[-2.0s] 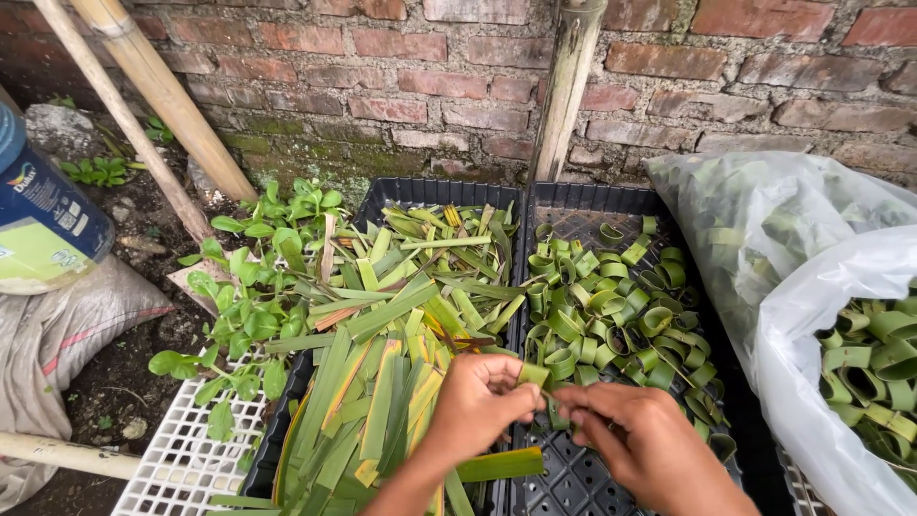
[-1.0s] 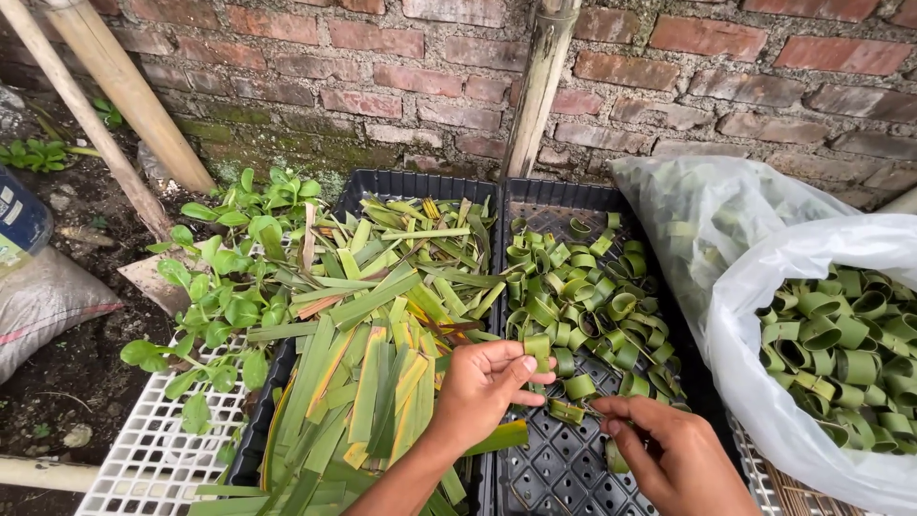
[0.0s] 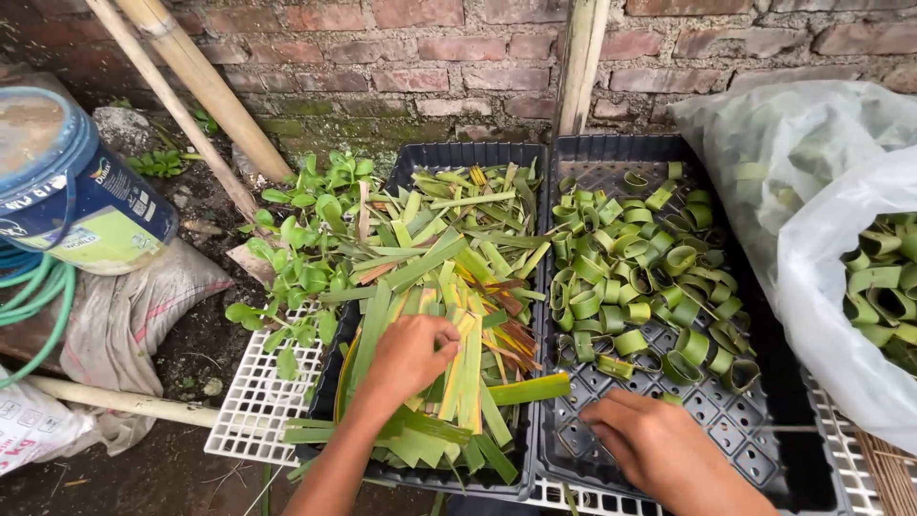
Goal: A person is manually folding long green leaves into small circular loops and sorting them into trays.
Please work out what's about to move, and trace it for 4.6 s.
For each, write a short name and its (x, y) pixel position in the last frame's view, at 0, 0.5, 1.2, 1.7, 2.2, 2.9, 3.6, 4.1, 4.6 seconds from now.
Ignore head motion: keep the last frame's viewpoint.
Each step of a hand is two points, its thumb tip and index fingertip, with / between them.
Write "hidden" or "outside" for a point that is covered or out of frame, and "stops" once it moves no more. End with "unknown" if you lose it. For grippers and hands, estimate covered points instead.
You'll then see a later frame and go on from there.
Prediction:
yellow-green leaf strip: (527, 390) (491, 349) (544, 290) (541, 276) (551, 304) (574, 324) (570, 302) (554, 285) (465, 242)
thin wooden skewer: (767, 429) (759, 442) hidden hidden (747, 395) (767, 400) hidden hidden (709, 378)
left hand: (456, 346)/(462, 344) (502, 333)/(509, 327) (547, 285)/(538, 305) (555, 302)/(545, 323) (547, 305)/(556, 287) (549, 316)/(578, 310) (559, 303)/(562, 294) (561, 299)/(554, 317) (493, 268)/(501, 260)
right hand: (599, 425)/(584, 419) (559, 408)/(553, 411) (563, 326)/(543, 315) (561, 320)/(552, 320) (564, 321)/(565, 340) (573, 335)/(577, 352) (575, 325)/(566, 326) (572, 312)/(567, 309) (548, 323)/(546, 304)

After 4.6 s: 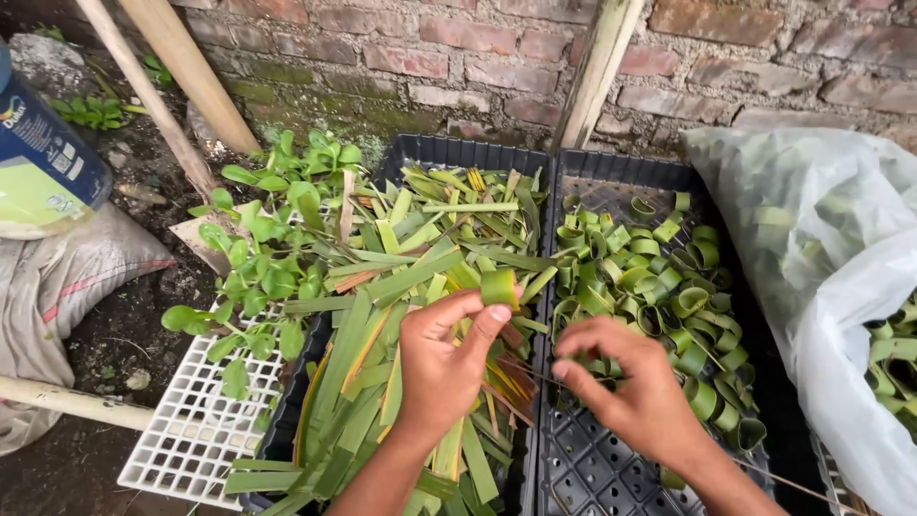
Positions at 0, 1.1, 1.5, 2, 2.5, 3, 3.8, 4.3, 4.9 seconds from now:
yellow-green leaf strip: (499, 288) (554, 338) (550, 331) (559, 340) (547, 341) (554, 347) (555, 352) (560, 353) (558, 371)
thin wooden skewer: (745, 464) (762, 430) (746, 429) (768, 454) (791, 481) (817, 510) (770, 436) (781, 442) (789, 436)
left hand: (512, 310)/(521, 301) (567, 357)/(577, 338) (561, 351)/(568, 335) (556, 355)/(564, 340) (544, 349)/(548, 375) (552, 359)/(557, 357) (557, 364)/(555, 329) (563, 368)/(561, 339) (556, 373)/(564, 376)
right hand: (558, 372)/(557, 348) (587, 366)/(580, 352) (582, 365)/(574, 348) (577, 365)/(570, 352) (565, 363)/(557, 363) (576, 368)/(570, 370) (581, 368)/(577, 369) (581, 366)/(575, 362) (572, 381)/(570, 384)

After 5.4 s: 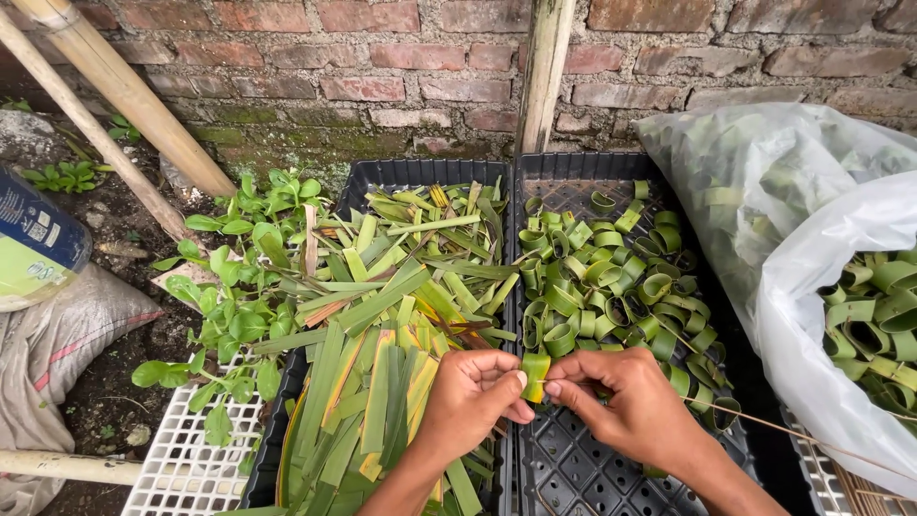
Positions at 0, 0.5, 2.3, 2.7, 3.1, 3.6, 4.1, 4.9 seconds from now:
yellow-green leaf strip: (534, 376) (540, 372) hidden hidden (420, 238) hidden hidden hidden
thin wooden skewer: (752, 419) (747, 425) hidden hidden hidden (760, 468) (758, 480) hidden
bunch of flat leaf strips: (364, 401) (364, 401) (364, 401) (364, 401) (364, 401) (364, 401) (364, 401) (377, 426)
left hand: (527, 378)/(536, 383) (539, 397)/(553, 370) (580, 394)/(593, 405) (547, 306)/(554, 273) (328, 380)/(341, 363) (423, 247)/(429, 253) (432, 305)/(429, 272) (377, 392)/(329, 328)

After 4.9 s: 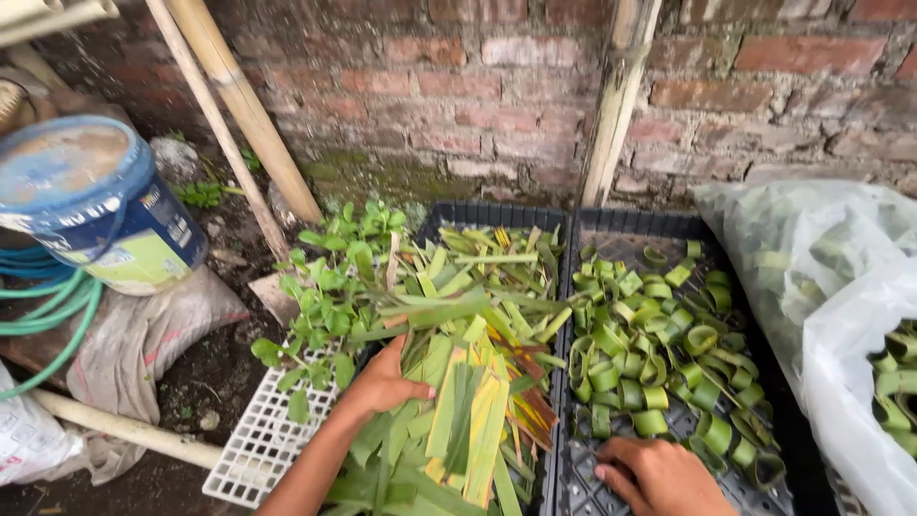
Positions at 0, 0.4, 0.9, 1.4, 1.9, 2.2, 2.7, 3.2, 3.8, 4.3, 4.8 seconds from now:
green leaf strip: hidden hidden hidden hidden (480, 313) (584, 336) (570, 370) (589, 380) (600, 393) (588, 381) (585, 373)
bunch of flat leaf strips: (437, 413) (443, 393) (438, 408) (437, 392) stops
left hand: (435, 393)/(400, 333) (417, 361)/(402, 295) (387, 362)/(383, 324) (440, 379)/(430, 387) (477, 317)/(477, 297) (581, 356)/(577, 323) (568, 361)/(561, 332) (575, 373)/(585, 347) (580, 382)/(599, 374) (571, 372)/(582, 359) (585, 374)/(580, 364)
right hand: (596, 469)/(604, 469) (582, 458)/(605, 473) (590, 466)/(601, 466) (597, 469)/(598, 453) (590, 467)/(593, 430) (580, 379)/(601, 376) (581, 413)/(570, 391) (593, 387)/(605, 416) (600, 395)/(606, 415) (594, 390)/(601, 413) (590, 384)/(583, 386)

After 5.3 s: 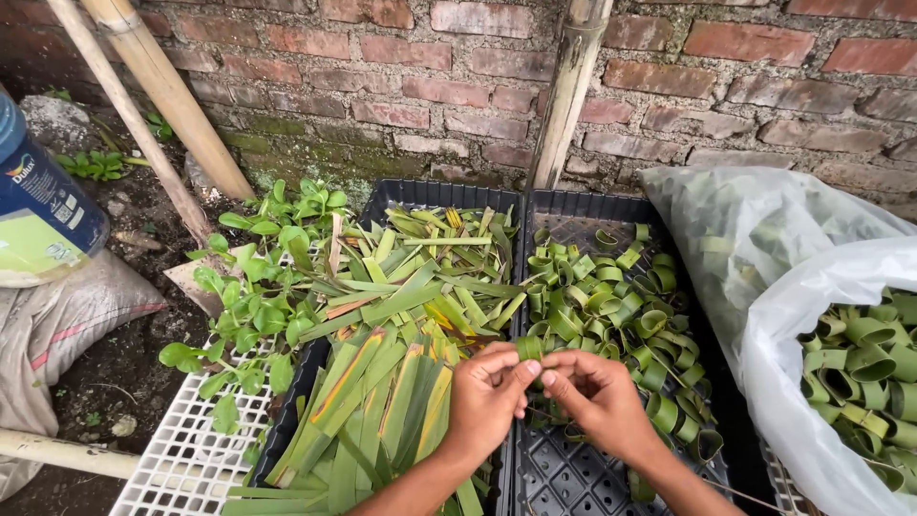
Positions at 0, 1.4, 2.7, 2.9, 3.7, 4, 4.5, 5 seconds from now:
green leaf strip: (530, 351) (552, 378) (558, 380) (560, 381) (554, 380) (558, 382) stops
thin wooden skewer: (738, 490) (715, 455) (715, 452) (719, 454) (729, 460) stops
left hand: (538, 371)/(541, 362) (562, 398)/(530, 418) (550, 391)/(553, 385) (550, 392)/(556, 384) (558, 403)/(561, 381) (563, 407)/(562, 384) (567, 406)/(565, 408) (566, 408)/(564, 405)
right hand: (543, 382)/(535, 370) (553, 394)/(557, 387) (560, 394)/(561, 387) (560, 397)/(562, 392) (560, 398)/(562, 397) (561, 396)/(565, 400) stops

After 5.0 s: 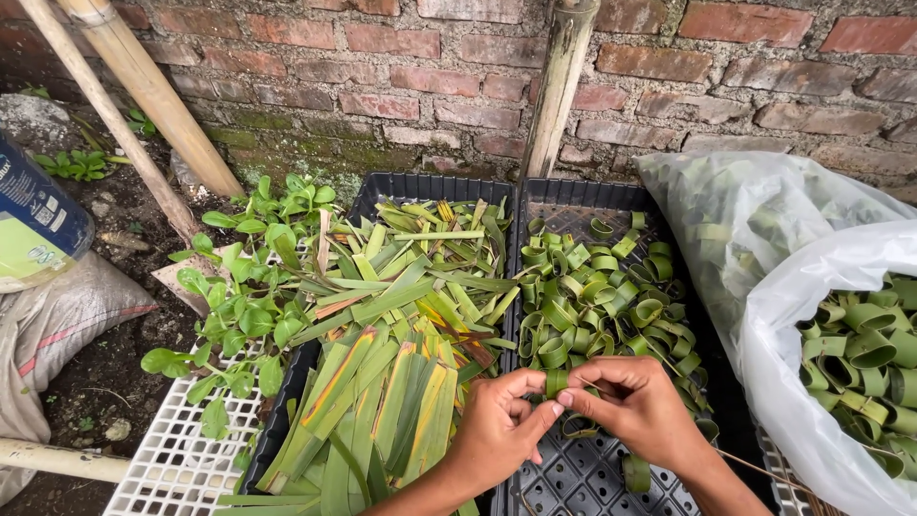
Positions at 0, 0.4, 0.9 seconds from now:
left hand: (563, 405)/(561, 402) (559, 398)/(569, 397) (561, 401)/(562, 375)
right hand: (557, 399)/(562, 401) (561, 393)/(565, 386) (559, 387)/(558, 374)

